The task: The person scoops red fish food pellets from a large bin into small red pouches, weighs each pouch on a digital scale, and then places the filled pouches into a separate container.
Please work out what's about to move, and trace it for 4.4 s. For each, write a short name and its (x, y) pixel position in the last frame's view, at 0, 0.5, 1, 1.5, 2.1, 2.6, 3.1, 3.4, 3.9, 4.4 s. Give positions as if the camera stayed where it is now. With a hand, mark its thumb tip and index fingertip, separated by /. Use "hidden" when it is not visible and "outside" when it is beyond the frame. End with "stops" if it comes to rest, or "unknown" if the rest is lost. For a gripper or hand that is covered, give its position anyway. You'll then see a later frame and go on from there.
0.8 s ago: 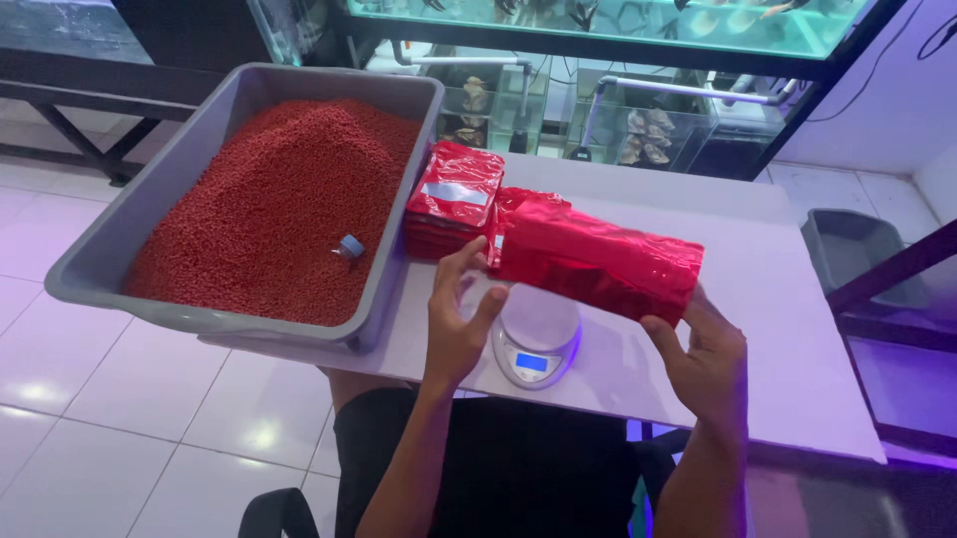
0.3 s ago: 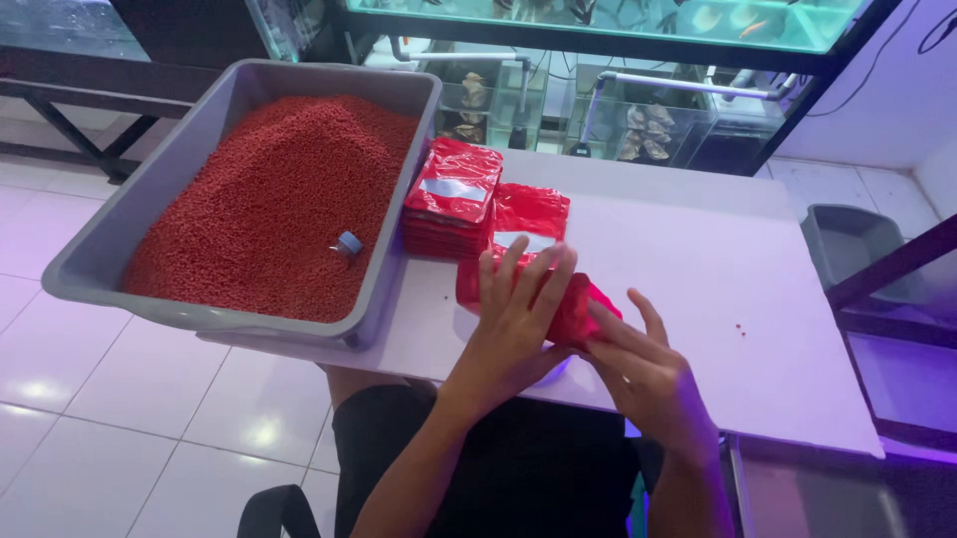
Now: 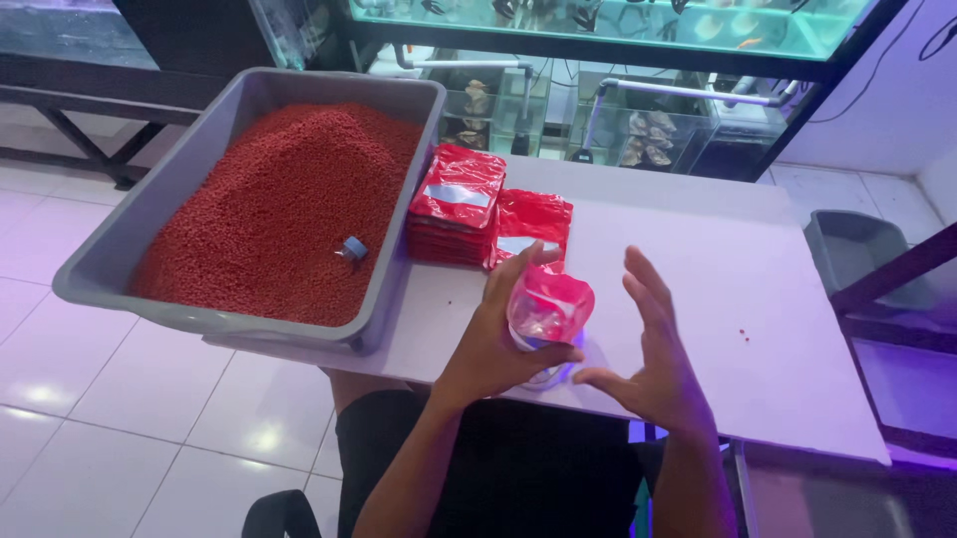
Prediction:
red foil pouch: (549, 311) (506, 287) (274, 253) (238, 194) (238, 200) (256, 202) (254, 202) (210, 191) (194, 195) (246, 203)
clear plastic scoop with blue cap: (350, 251) (350, 251) (352, 249) (353, 247) (349, 241) (314, 120) (268, 115) (288, 175) (327, 259) (322, 137)
left hand: (579, 361)/(542, 247) (532, 332)/(482, 235) (345, 284)/(201, 196) (298, 231)/(170, 144) (279, 233)/(200, 161) (289, 237)/(220, 170) (289, 236)/(218, 174) (249, 213)/(173, 166) (237, 218)/(150, 165) (282, 232)/(209, 170)
right hand: (573, 378)/(622, 277) (515, 356)/(537, 246) (398, 287)/(358, 221) (371, 257)/(351, 244) (365, 246)/(352, 239) (355, 130)/(336, 114) (342, 127)/(280, 103) (306, 184)/(287, 167) (350, 257)/(349, 259) (347, 126)/(323, 115)

